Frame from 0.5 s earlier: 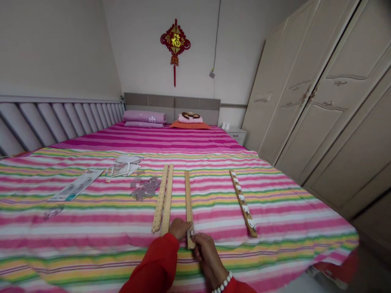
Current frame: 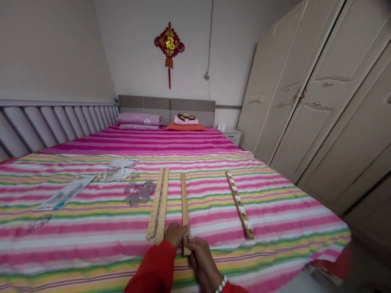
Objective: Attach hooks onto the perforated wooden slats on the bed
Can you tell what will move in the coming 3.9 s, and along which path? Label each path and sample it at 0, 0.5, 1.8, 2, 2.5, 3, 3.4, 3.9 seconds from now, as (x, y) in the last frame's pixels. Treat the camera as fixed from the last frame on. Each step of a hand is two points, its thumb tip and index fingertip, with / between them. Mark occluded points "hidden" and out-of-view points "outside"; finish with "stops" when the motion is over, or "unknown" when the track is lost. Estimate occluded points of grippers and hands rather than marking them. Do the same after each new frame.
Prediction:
clear adhesive hook: hidden hidden (142, 196) (156, 201) (187, 211) (191, 220) (187, 215) (186, 216)

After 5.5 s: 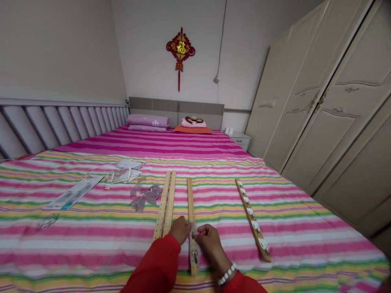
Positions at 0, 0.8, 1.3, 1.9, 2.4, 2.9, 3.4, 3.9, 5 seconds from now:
clear adhesive hook: hidden hidden hidden hidden (147, 198) (147, 196) (153, 198) (185, 215) (193, 214)
left hand: (190, 225)/(187, 227) (197, 226)/(190, 228) (194, 225)/(188, 228) (157, 202)/(162, 200) (149, 205)/(152, 205) (150, 198)/(148, 196) (151, 199)/(151, 193) (184, 213)/(186, 203) (192, 209)/(190, 217)

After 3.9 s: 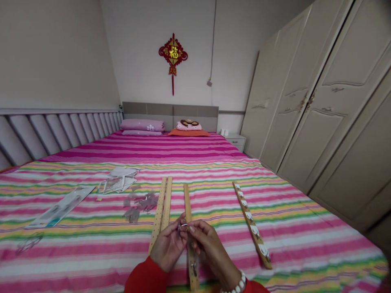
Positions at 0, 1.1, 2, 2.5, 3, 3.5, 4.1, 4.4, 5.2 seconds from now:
clear adhesive hook: (182, 225) (190, 224) (191, 224) (191, 226) (190, 226) (190, 226) (189, 226) (190, 226) (192, 233)
left hand: (181, 223)/(183, 212) (189, 219)/(188, 227) (188, 220)/(186, 221) (188, 222)/(184, 219) (189, 222)/(185, 221) (195, 220)/(185, 220) (192, 220)/(186, 221) (190, 220)/(185, 223) (170, 215)/(172, 216)
right hand: (191, 226)/(189, 229) (195, 222)/(195, 225) (193, 223)/(197, 227) (193, 226)/(197, 228) (190, 229)/(197, 226) (188, 229)/(195, 228) (188, 229)/(195, 228) (190, 229)/(195, 227) (196, 234)/(197, 234)

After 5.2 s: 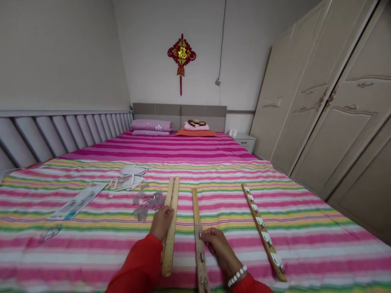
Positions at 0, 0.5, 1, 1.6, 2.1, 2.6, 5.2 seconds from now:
clear adhesive hook: hidden (151, 203) (167, 208) (193, 216) (198, 214) (199, 216) (197, 220)
left hand: (178, 215)/(180, 217) (157, 207)/(158, 208) unknown
right hand: (204, 236)/(205, 237) (205, 234)/(206, 236) (206, 234)/(208, 236) (200, 221)/(200, 224) (201, 217)/(203, 219) (202, 220)/(203, 219) (198, 223)/(203, 218)

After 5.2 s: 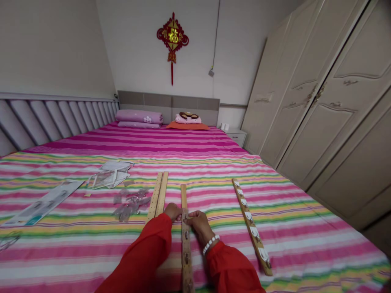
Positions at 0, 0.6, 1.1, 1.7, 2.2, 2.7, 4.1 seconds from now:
clear adhesive hook: (185, 217) (186, 217) (188, 226) stops
clear adhesive hook: hidden hidden hidden (127, 208) (120, 213) (128, 213) (177, 214)
left hand: (186, 210)/(181, 214) (184, 216)/(183, 222) (167, 216)/(167, 217) (131, 208)/(131, 212) (120, 211)/(119, 211) (126, 215)/(124, 213) (153, 214)/(155, 215)
right hand: (186, 221)/(191, 215) (188, 224)/(192, 224) (189, 230)/(193, 229) (191, 228)/(192, 226) (194, 228)/(192, 225) (191, 218)/(193, 220) (184, 211)/(185, 216)

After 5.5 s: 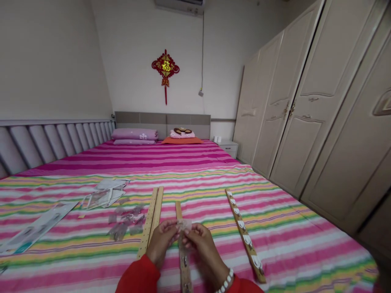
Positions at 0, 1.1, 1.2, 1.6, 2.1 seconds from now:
right hand: (184, 229)/(186, 232) (184, 218)/(183, 217) (184, 218)/(183, 217) (183, 220)/(183, 218) (183, 228)/(184, 218)

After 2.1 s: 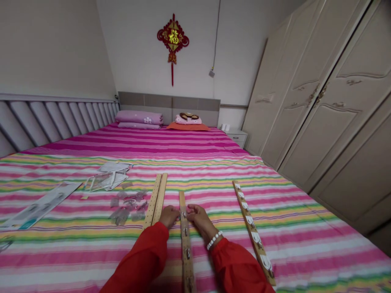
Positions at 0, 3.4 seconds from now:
clear adhesive hook: (184, 214) (187, 223)
right hand: (187, 217)/(187, 207) (200, 222)/(202, 222)

